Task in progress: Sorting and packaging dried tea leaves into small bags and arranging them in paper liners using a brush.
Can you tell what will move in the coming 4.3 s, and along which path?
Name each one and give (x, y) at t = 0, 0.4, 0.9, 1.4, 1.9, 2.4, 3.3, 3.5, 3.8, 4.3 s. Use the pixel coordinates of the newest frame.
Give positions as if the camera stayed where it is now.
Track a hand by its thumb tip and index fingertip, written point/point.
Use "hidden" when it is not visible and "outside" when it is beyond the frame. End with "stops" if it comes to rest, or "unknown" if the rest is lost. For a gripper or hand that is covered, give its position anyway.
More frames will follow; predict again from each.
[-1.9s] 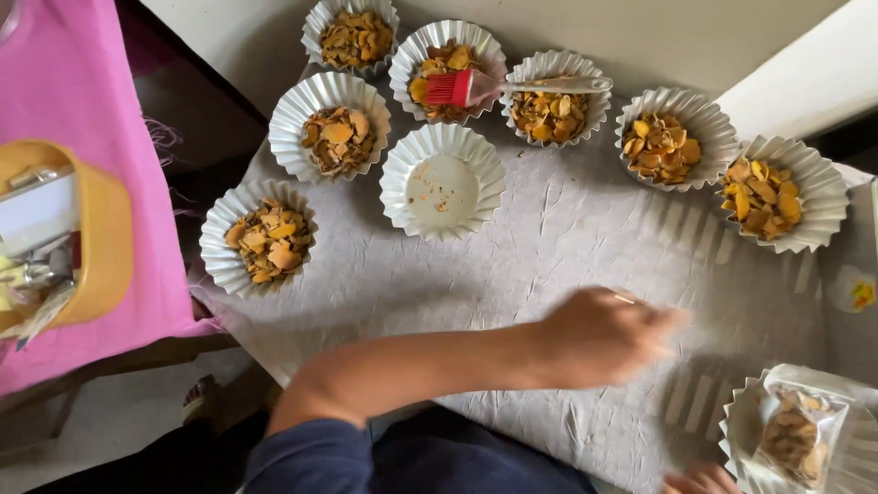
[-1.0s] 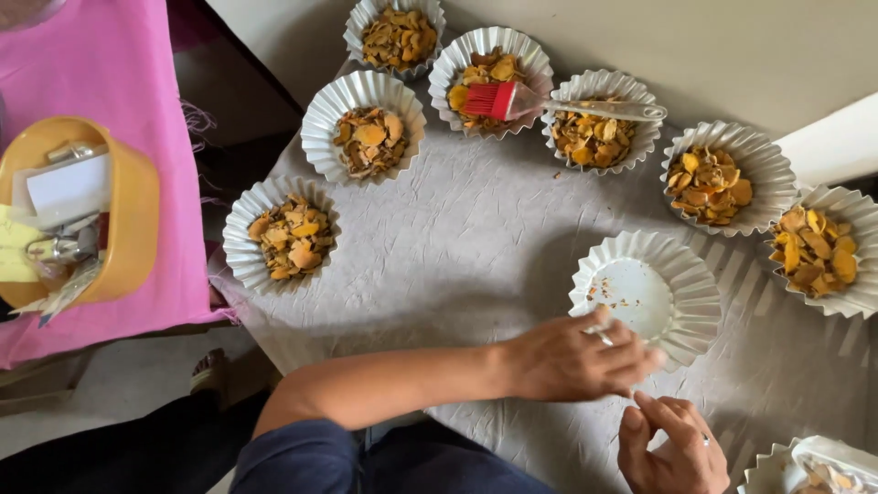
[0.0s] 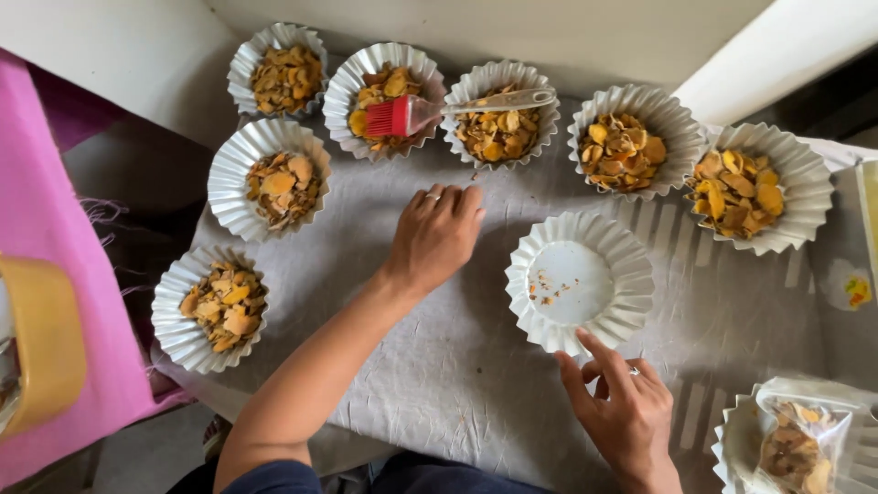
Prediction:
fluted metal tin of dried orange slices: (211, 307) (212, 311) (278, 327) (455, 235) (441, 245) stops
red silicone brush with clear handle: (446, 110) (446, 110) (446, 110) (446, 110) (446, 110) (446, 110) (448, 115) (445, 119) (445, 121) (338, 178)
left hand: (478, 207)/(470, 210) (316, 321)/(264, 290) (325, 368)/(314, 351) (462, 293)/(473, 275) (430, 284)/(436, 285) (431, 252)/(436, 244) (420, 114)/(436, 80) (419, 124)/(437, 93) (412, 132)/(436, 107) (389, 186)/(389, 180)
right hand: (563, 353)/(583, 336) (565, 352)/(603, 329) (596, 342)/(634, 324) (623, 332)/(655, 321) (650, 321)/(685, 289) (644, 318)/(683, 281) (592, 342)/(594, 322) (558, 340)/(557, 315) (504, 268)/(503, 230) (456, 256)/(458, 240)

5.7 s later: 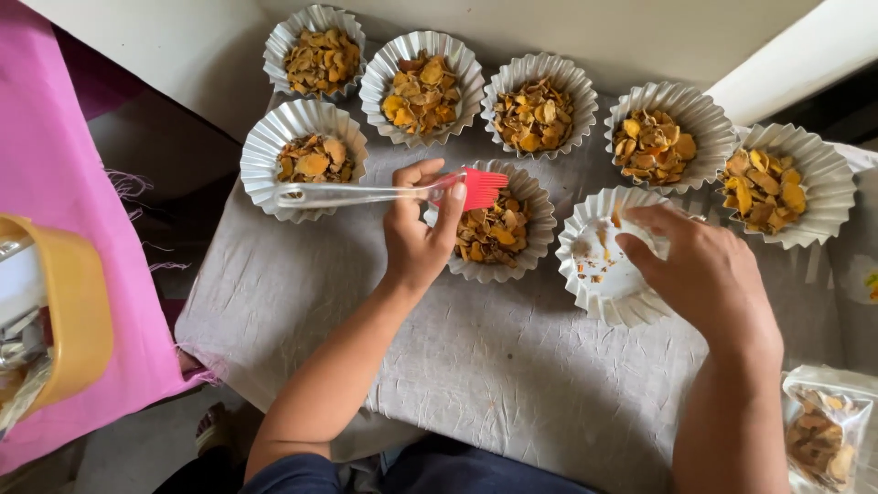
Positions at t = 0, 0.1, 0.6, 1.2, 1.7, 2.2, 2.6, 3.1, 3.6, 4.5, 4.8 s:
wide fluted metal tin: (628, 255) (628, 255) (653, 266) (687, 271) stops
fluted metal tin of dried orange slices: (491, 221) (491, 221) (491, 221) (540, 234) stops
red silicone brush with clear handle: (405, 193) (404, 186) (426, 192) (415, 204) (444, 250) (426, 243) (426, 237) (444, 264) (425, 239) (444, 256) (481, 273)
oval dried orange slice: (616, 217) (671, 235) stops
left hand: (459, 192)/(442, 165) (458, 189)/(443, 162) (473, 206)/(462, 179) (469, 208)/(453, 179) (515, 256)/(505, 227) (478, 231)/(468, 208) (477, 223)/(468, 207) (509, 257)/(497, 234) (476, 230)/(469, 209) (507, 246)/(495, 219) (527, 252)/(525, 234)
right hand: (622, 238)/(627, 213) (638, 232)/(645, 223) (708, 295)/(724, 284) (563, 256)/(551, 243) (551, 251)/(551, 222) (679, 273)/(679, 258) (515, 227)/(522, 221) (559, 240)/(554, 222) (664, 257)/(658, 240) (546, 240)/(552, 213) (552, 243)/(558, 222)

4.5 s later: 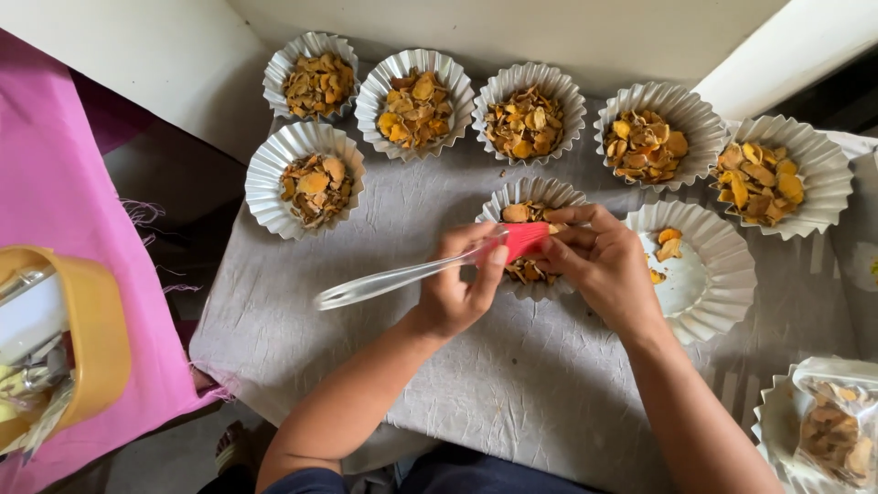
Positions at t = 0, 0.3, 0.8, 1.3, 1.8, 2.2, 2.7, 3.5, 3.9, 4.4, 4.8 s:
red silicone brush with clear handle: (442, 265) (478, 280) (420, 272) (429, 260) (424, 245) (422, 245) (459, 275) (423, 242) (428, 252) (426, 271) (408, 278)
left hand: (505, 253)/(492, 227) (525, 258)/(522, 240) (471, 244)/(460, 225) (489, 247)/(478, 226) (479, 235)/(470, 216) (482, 235)/(472, 217) (525, 263)/(520, 240) (478, 232)/(473, 208) (485, 240)/(478, 219) (487, 250)/(479, 230) (454, 255)/(442, 230)
right hand: (544, 245)/(549, 219) (550, 248)/(555, 227) (607, 236)/(603, 215) (552, 242)/(559, 231) (649, 274)/(657, 264) (572, 240)/(573, 236) (562, 250)/(557, 231) (587, 240)/(585, 224) (549, 235)/(544, 225) (664, 252)/(660, 241) (590, 223)/(579, 200)

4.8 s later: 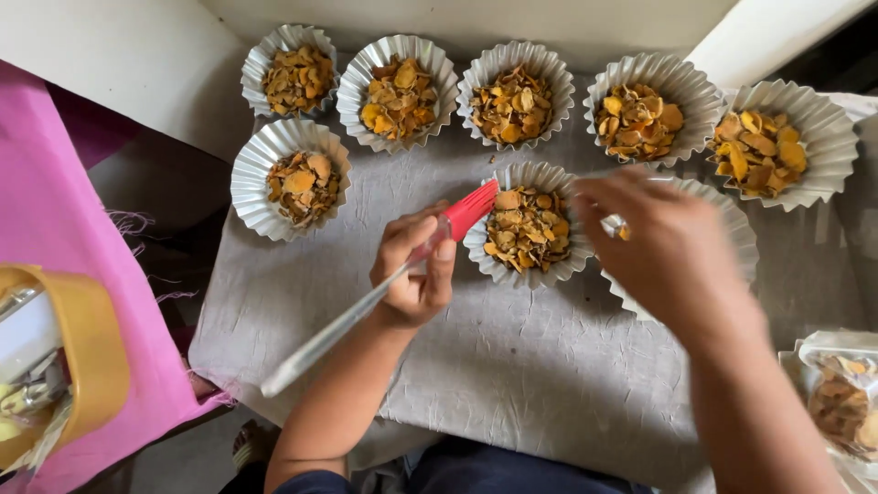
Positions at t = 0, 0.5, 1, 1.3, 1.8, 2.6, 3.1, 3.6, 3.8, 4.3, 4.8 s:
red silicone brush with clear handle: (398, 274) (409, 262) (417, 252) (407, 248) (414, 252) (395, 240) (419, 237) (422, 238) (420, 237) (416, 246) (443, 252)
left hand: (444, 247)/(429, 223) (463, 240)/(452, 216) (469, 230)/(460, 207) (458, 226)/(450, 201) (468, 230)/(456, 207) (451, 215)/(435, 189) (474, 225)/(465, 202) (479, 229)/(472, 206) (474, 230)/(466, 207) (472, 230)/(462, 205) (500, 243)/(489, 224)
right hand: (582, 206)/(570, 183) (543, 229)/(540, 215) (636, 239)/(637, 229) (540, 235)/(532, 216) (527, 217)/(528, 201) (500, 214)/(506, 195) (532, 219)/(533, 206) (591, 222)/(586, 207) (663, 243)/(667, 207) (536, 252)/(544, 249) (556, 223)/(552, 217)

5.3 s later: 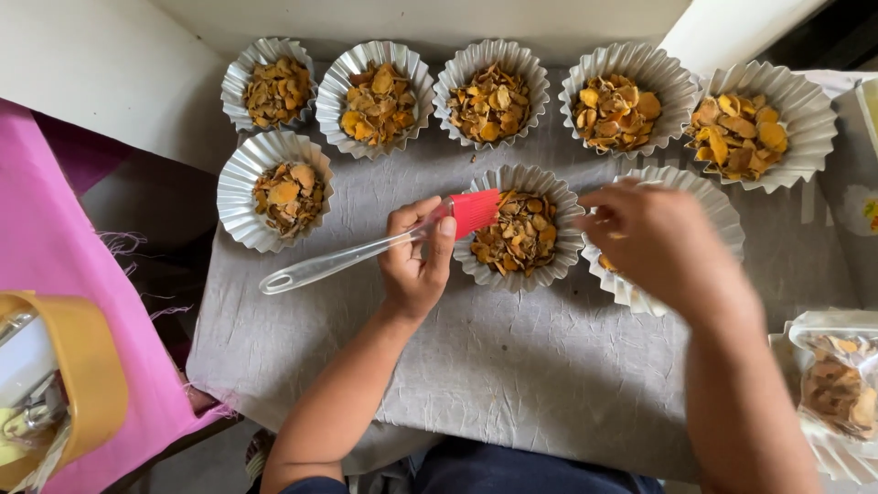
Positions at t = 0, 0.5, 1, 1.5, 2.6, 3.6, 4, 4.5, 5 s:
red silicone brush with clear handle: (397, 240) (400, 243) (400, 244) (394, 245) (389, 239) (408, 240) (399, 238) (407, 249) (417, 277)
left hand: (449, 229)/(438, 203) (455, 226)/(444, 204) (453, 229)/(441, 206) (449, 231)/(439, 209) (443, 220)/(430, 199) (461, 232)/(451, 209) (451, 225)/(439, 203) (463, 238)/(450, 217) (473, 259)/(460, 237)
right hand: (577, 222)/(575, 200) (527, 236)/(525, 220) (537, 222)/(531, 209) (535, 216)/(529, 203) (513, 232)/(509, 236) (621, 233)/(627, 199) (504, 248)/(509, 224) (511, 217)/(505, 207) (528, 192)/(508, 199)

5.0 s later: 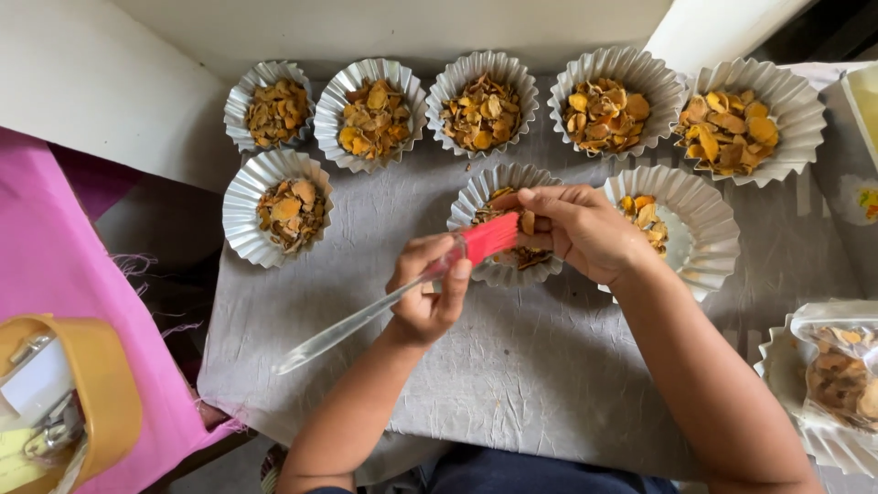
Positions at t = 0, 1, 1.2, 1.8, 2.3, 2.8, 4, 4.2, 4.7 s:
red silicone brush with clear handle: (416, 283) (386, 259) (388, 257) (410, 254) (387, 248) (385, 248) (425, 254) (392, 249) (383, 245)
left hand: (470, 263)/(456, 242) (439, 237)/(427, 216) (444, 235)/(430, 214) (466, 240)/(455, 221) (440, 235)/(425, 211) (440, 229)/(427, 209) (486, 245)/(478, 228) (448, 237)/(440, 219) (439, 227)/(426, 209)
right hand: (520, 195)/(502, 203) (522, 249)/(518, 240) (517, 228)/(518, 224) (508, 227)/(500, 216) (566, 226)/(570, 207) (505, 230)/(511, 231) (524, 195)/(521, 186) (602, 215)/(599, 199) (549, 231)/(545, 212)

